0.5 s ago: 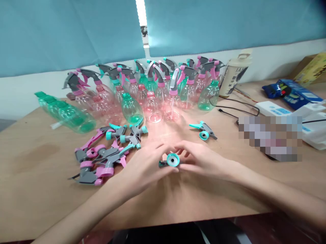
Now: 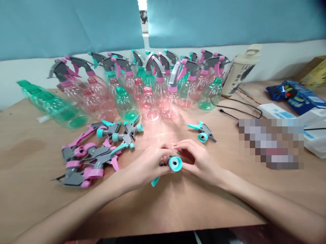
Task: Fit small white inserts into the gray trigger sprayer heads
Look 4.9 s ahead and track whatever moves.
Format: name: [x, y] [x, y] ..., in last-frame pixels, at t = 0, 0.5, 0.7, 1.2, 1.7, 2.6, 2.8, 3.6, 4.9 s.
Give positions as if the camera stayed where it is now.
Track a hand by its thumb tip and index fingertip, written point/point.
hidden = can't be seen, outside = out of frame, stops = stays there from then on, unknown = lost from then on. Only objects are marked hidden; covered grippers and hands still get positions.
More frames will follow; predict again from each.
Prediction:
gray and teal trigger sprayer head: [169, 165] [159, 161] [163, 163] [163, 162] [162, 163] [164, 165] [166, 167] [168, 168] [163, 157]
small white insert: [175, 163] [161, 152] [167, 154] hidden hidden [172, 156] [174, 158] hidden [179, 149]
left hand: [176, 168]/[181, 165] [162, 155]/[157, 153] [164, 158]/[162, 155] [170, 159]/[168, 151] [170, 159]/[168, 147] [173, 162]/[174, 150] [173, 163]/[175, 153] [177, 167]/[177, 158] [171, 156]/[167, 146]
right hand: [176, 163]/[173, 151] [172, 172]/[170, 162] [170, 171]/[171, 161] [169, 171]/[165, 154] [172, 172]/[166, 152] [175, 168]/[171, 154] [173, 170]/[172, 157] [175, 165]/[176, 167] [180, 151]/[180, 150]

